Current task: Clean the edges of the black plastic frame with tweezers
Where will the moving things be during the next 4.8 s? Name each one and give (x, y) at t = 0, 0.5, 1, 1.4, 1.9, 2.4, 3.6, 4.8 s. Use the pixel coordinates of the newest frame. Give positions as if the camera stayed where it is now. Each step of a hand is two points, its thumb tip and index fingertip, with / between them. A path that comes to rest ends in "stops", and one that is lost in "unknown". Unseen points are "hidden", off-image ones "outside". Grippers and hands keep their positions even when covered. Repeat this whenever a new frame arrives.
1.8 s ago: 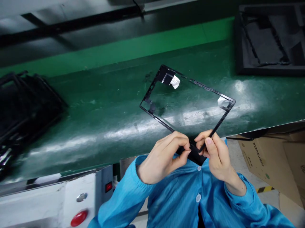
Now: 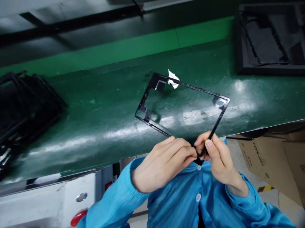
black rectangular plastic frame: (181, 113) (178, 115) (175, 115) (177, 116) (169, 119) (170, 120) (178, 119) (174, 124)
left hand: (194, 156)/(194, 157) (192, 158)/(191, 161) (186, 152)/(187, 159) (194, 160)/(193, 162) (188, 154)/(188, 162) (189, 160)/(190, 165) (193, 155)/(192, 156) (195, 158)/(191, 163)
right hand: (206, 141)/(195, 145) (201, 149)/(189, 142) (203, 148)/(189, 140) (202, 147)/(189, 139) (200, 150)/(186, 140) (203, 144)/(188, 138) (205, 140)/(191, 135) (202, 147)/(187, 140)

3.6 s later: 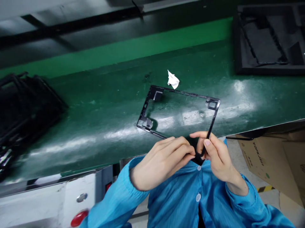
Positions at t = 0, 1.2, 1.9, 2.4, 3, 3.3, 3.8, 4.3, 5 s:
black rectangular plastic frame: (178, 119) (173, 124) (169, 127) (172, 124) (175, 123) (176, 122) (174, 124) (173, 124) (171, 126)
left hand: (193, 155)/(192, 156) (194, 158)/(191, 163) (190, 156)/(189, 160) (191, 151)/(190, 156) (190, 148)/(192, 153) (193, 151)/(192, 155) (187, 149)/(190, 151) (191, 154)/(190, 160) (179, 150)/(181, 157)
right hand: (205, 140)/(191, 135) (202, 147)/(187, 140) (202, 144)/(188, 138) (199, 138)/(188, 134) (201, 136)/(189, 132) (202, 136)/(189, 132) (202, 137)/(189, 134) (200, 141)/(187, 136) (201, 140)/(187, 137)

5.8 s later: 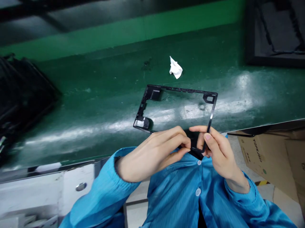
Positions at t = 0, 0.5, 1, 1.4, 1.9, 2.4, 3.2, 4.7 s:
right hand: (205, 133)/(190, 129) (205, 136)/(190, 131) (203, 139)/(190, 131) (203, 137)/(190, 130) (204, 137)/(191, 128) (206, 136)/(192, 129) (208, 132)/(192, 128) (210, 135)/(194, 130)

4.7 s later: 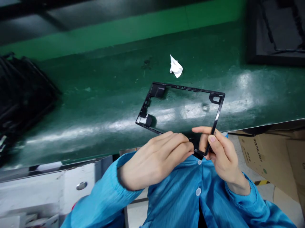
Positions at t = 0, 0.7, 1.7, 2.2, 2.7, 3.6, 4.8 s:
black rectangular plastic frame: (180, 116) (183, 114) (183, 114) (178, 118) (176, 119) (172, 123) (170, 109)
left hand: (190, 153)/(191, 151) (190, 149)/(191, 149) (191, 148)/(192, 150) (191, 149)/(189, 154) (187, 147)/(188, 153) (188, 149)/(188, 153) (189, 131)/(190, 133)
right hand: (210, 135)/(195, 130) (213, 134)/(198, 127) (212, 136)/(197, 128) (206, 142)/(192, 132) (209, 137)/(193, 131) (206, 137)/(191, 133) (200, 134)/(197, 133)

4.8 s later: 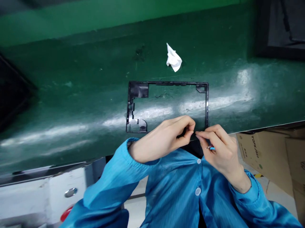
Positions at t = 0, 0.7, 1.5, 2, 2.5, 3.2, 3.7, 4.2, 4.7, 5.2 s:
left hand: (189, 133)/(191, 135) (184, 137)/(185, 141) (187, 133)/(191, 135) (187, 132)/(191, 135) (183, 132)/(186, 135) (179, 134)/(182, 137) (182, 132)/(184, 134) (182, 134)/(182, 134) (182, 131)/(184, 134) (175, 135)/(181, 134)

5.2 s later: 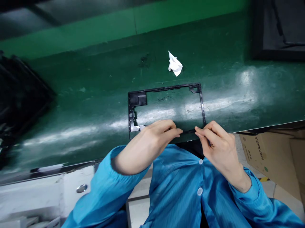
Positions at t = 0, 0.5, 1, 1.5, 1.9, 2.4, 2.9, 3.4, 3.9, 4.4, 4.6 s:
black rectangular plastic frame: (166, 111) (167, 110) (175, 111) (175, 110) (175, 110) (175, 110) (175, 110) (175, 111) (177, 109) (181, 112) (180, 112)
left hand: (177, 134)/(182, 134) (172, 131)/(175, 133) (183, 130)/(185, 135) (179, 137)/(179, 136) (173, 131)/(177, 135) (169, 135)/(173, 134) (176, 135)/(177, 136) (170, 132)/(173, 135) (169, 137)/(179, 134) (181, 134)/(184, 137) (181, 133)/(184, 137)
right hand: (199, 131)/(196, 134) (200, 132)/(196, 133) (193, 135)/(190, 134) (192, 134)/(190, 132) (192, 134)/(191, 133) (192, 133)/(191, 132) (193, 134)/(191, 132) (193, 134)/(192, 133) (194, 134)/(192, 132) (194, 136)/(189, 135) (192, 136)/(190, 135)

